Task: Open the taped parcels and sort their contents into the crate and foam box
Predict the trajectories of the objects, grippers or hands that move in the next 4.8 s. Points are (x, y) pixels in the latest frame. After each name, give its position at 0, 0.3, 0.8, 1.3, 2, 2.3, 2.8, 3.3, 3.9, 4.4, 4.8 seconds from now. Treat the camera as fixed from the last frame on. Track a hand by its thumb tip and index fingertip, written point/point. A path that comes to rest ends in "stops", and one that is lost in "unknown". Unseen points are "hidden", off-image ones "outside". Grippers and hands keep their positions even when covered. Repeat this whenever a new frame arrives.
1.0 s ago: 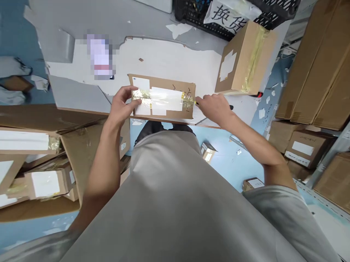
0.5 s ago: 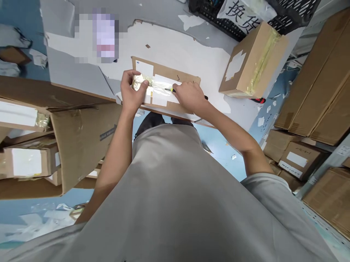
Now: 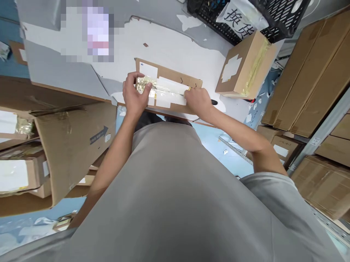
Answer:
small taped cardboard parcel: (167, 89) (167, 91) (166, 91) (154, 89) (187, 96) (186, 98) (185, 97) (182, 98) (157, 89) (166, 88) (162, 88)
black and yellow utility knife: (212, 104) (211, 103) (211, 105) (197, 107) (217, 105) (212, 107) (179, 106) (214, 112) (190, 108) (196, 103) (194, 104)
left hand: (152, 83)/(142, 77) (152, 86)/(143, 78) (150, 85)/(141, 78) (129, 79)/(117, 69) (165, 92)/(163, 92) (163, 76)/(163, 72) (172, 82)/(170, 75) (160, 78)/(168, 70) (190, 87)/(190, 84) (195, 96)/(192, 90) (193, 96)/(193, 89)

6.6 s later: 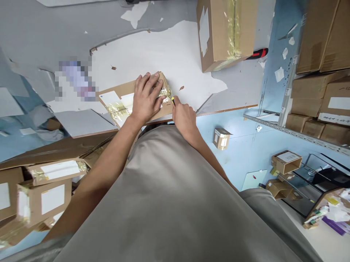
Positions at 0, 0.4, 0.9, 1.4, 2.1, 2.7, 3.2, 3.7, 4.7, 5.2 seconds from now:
small taped cardboard parcel: (137, 100) (138, 99) (138, 99) (140, 99) (176, 91) (168, 95) (165, 98) (164, 102) (162, 111) (152, 90)
black and yellow utility knife: (175, 104) (177, 104) (176, 103) (184, 104) (191, 99) (159, 114) (153, 117) (154, 117) (164, 126) (188, 100)
left hand: (167, 100)/(167, 84) (166, 96)/(164, 82) (165, 97)/(164, 81) (166, 98)/(163, 79) (161, 106)/(143, 71) (150, 107)/(138, 76) (146, 107)/(139, 79) (145, 109)/(143, 82) (139, 113)/(141, 92) (129, 101)/(117, 72)
right hand: (171, 104)/(174, 98) (176, 105)/(174, 100) (175, 103)/(173, 96) (179, 98)/(174, 96) (187, 102)/(180, 84) (156, 117)/(151, 103) (145, 122)/(151, 105) (143, 116)/(153, 105) (163, 127)/(159, 111) (182, 96)/(189, 79)

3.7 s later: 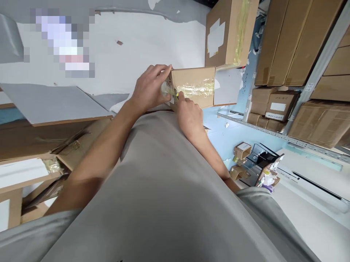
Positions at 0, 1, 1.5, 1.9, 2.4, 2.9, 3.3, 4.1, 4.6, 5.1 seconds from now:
small taped cardboard parcel: (191, 88) (188, 96) (183, 76) (182, 72) (179, 69) (176, 71) (175, 72) (175, 69) (177, 70) (181, 67)
black and yellow utility knife: (179, 100) (186, 110) (208, 89) (208, 86) (205, 84) (175, 94) (170, 96) (208, 85) (202, 78) (198, 76)
left hand: (177, 91)/(170, 67) (167, 95)/(170, 76) (161, 82)/(156, 52) (167, 101)/(163, 81) (168, 101)/(158, 75) (174, 105)/(156, 80) (175, 104)/(163, 82) (166, 102)/(156, 75) (190, 80)/(172, 49) (194, 81)/(176, 51)
right hand: (173, 98)/(177, 90) (187, 110)/(182, 97) (209, 85)/(209, 73) (202, 81)/(206, 67) (205, 79)/(204, 69) (171, 94)/(169, 88) (168, 97)/(168, 91) (207, 82)/(203, 82) (202, 77)/(198, 74) (198, 76)/(194, 68)

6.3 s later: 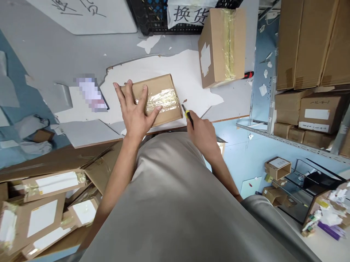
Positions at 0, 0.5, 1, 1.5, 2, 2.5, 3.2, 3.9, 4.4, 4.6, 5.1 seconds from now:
small taped cardboard parcel: (154, 101) (134, 105) (168, 101) (164, 102) (164, 101) (167, 102) (168, 102) (161, 105) (157, 103) (173, 103) (173, 96)
black and yellow utility knife: (189, 117) (177, 104) (199, 101) (156, 106) (154, 106) (190, 102) (213, 100) (210, 98) (196, 108) (207, 103) (201, 93)
left hand: (166, 112)/(150, 86) (113, 120)/(92, 101) (141, 106)/(143, 97) (149, 111)/(144, 99) (150, 111)/(144, 98) (148, 110)/(143, 100) (145, 102)/(141, 100) (137, 103)/(130, 103) (126, 105)/(124, 105) (146, 103)/(145, 104) (150, 104)/(140, 85)
right hand: (189, 119)/(187, 113) (174, 98)/(175, 104) (198, 102)/(196, 100) (152, 108)/(156, 106) (152, 109)/(155, 107) (180, 104)/(182, 105) (206, 102)/(203, 102) (206, 99)/(205, 98) (186, 103)/(190, 105) (195, 102)/(199, 105) (191, 96)/(195, 98)

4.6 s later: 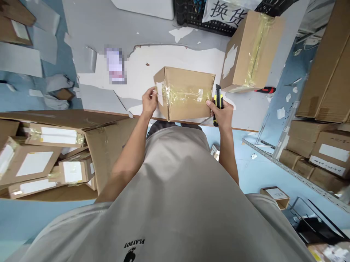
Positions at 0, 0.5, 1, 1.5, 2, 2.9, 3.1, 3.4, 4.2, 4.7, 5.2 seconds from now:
small taped cardboard parcel: (184, 94) (186, 87) (181, 88) (181, 87) (179, 87) (180, 91) (176, 87) (176, 86) (179, 86) (178, 89) (182, 94)
black and yellow utility knife: (217, 103) (214, 91) (209, 92) (165, 94) (163, 97) (165, 109) (175, 112) (210, 107) (204, 93) (205, 95) (208, 109)
left hand: (159, 87)/(158, 88) (162, 87)/(158, 67) (168, 89)/(165, 66) (166, 88)/(166, 66) (164, 92)/(167, 67) (160, 89)/(165, 69) (156, 96)/(155, 66) (165, 92)/(156, 58) (181, 91)/(174, 63) (181, 94)/(175, 69) (185, 97)/(182, 73)
right hand: (206, 98)/(209, 103) (204, 91)/(207, 95) (202, 90)/(207, 89) (157, 93)/(165, 88) (159, 99)/(168, 93) (163, 116)/(169, 105) (171, 111)/(176, 105) (207, 108)/(210, 101) (203, 93)/(205, 83) (203, 99)/(208, 91) (207, 113)/(208, 110)

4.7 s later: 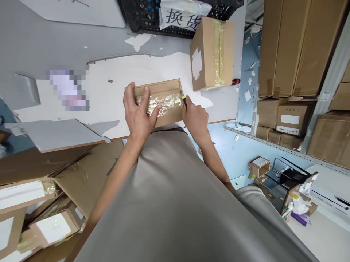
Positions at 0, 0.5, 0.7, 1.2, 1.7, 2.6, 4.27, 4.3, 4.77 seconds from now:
small taped cardboard parcel: (159, 104) (164, 108) (164, 107) (164, 107) (165, 107) (165, 108) (156, 107) (156, 107) (157, 111)
black and yellow utility knife: (185, 103) (176, 129) (177, 128) (191, 131) (205, 135) (219, 120) (184, 132) stops
left hand: (163, 109)/(149, 85) (168, 111)/(158, 88) (168, 112)/(157, 88) (167, 109)/(155, 90) (167, 111)/(153, 92) (166, 114)/(149, 95) (119, 106)/(123, 106) (119, 106)/(123, 106) (135, 124)/(132, 118)
right hand: (185, 108)/(187, 98) (192, 119)/(192, 115) (193, 118)/(191, 113) (193, 121)/(192, 113) (192, 115)/(187, 116) (193, 116)/(191, 107) (180, 107)/(184, 98) (180, 107)/(185, 97) (174, 99)/(176, 89)

